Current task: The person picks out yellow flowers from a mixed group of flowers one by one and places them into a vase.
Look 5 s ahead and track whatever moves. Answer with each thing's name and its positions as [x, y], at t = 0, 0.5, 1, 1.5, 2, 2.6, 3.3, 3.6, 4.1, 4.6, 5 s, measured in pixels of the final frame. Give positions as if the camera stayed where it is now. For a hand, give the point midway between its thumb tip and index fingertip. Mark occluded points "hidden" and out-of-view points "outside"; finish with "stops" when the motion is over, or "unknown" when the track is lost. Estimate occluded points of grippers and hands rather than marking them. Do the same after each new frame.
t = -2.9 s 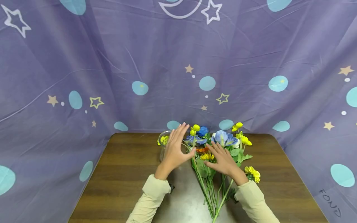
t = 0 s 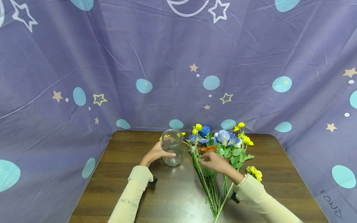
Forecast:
right hand: [196, 161] [198, 168] [198, 172] [200, 171] [197, 173] [196, 175] [194, 173] stops

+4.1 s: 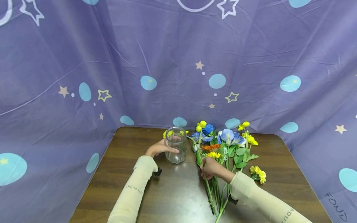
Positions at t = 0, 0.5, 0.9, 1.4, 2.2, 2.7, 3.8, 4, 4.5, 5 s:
branched yellow ranunculus stem: [199, 152] [200, 151] [200, 151] [202, 150] [203, 140] [206, 131] [207, 115] [208, 115] [211, 114] [213, 103]
right hand: [197, 170] [198, 170] [198, 169] [200, 168] [201, 160] [203, 152] [205, 134] [206, 134] [208, 132] [211, 121]

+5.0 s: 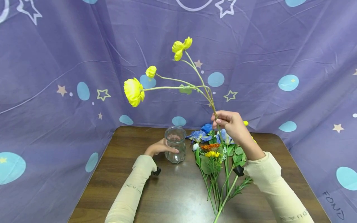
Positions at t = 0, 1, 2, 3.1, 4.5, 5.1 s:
branched yellow ranunculus stem: [211, 102] [204, 80] [183, 90] [167, 100] [161, 96] [163, 104]
right hand: [210, 120] [201, 97] [184, 108] [175, 114] [164, 115] [165, 123]

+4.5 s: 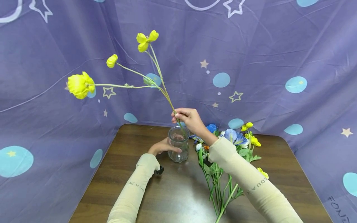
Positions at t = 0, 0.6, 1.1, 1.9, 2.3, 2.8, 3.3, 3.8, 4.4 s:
branched yellow ranunculus stem: [166, 95] [168, 103] [169, 106] [169, 111] [167, 115] [166, 114] [165, 116] [163, 118] [163, 120]
right hand: [169, 115] [169, 122] [171, 124] [172, 130] [170, 132] [170, 133] [169, 133] [169, 136] [170, 138]

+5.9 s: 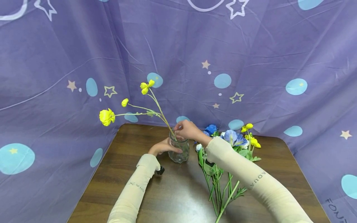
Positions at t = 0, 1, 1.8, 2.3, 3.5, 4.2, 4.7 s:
right hand: [171, 132] [194, 125] [206, 136] [210, 146] [216, 174] [213, 180] [213, 183]

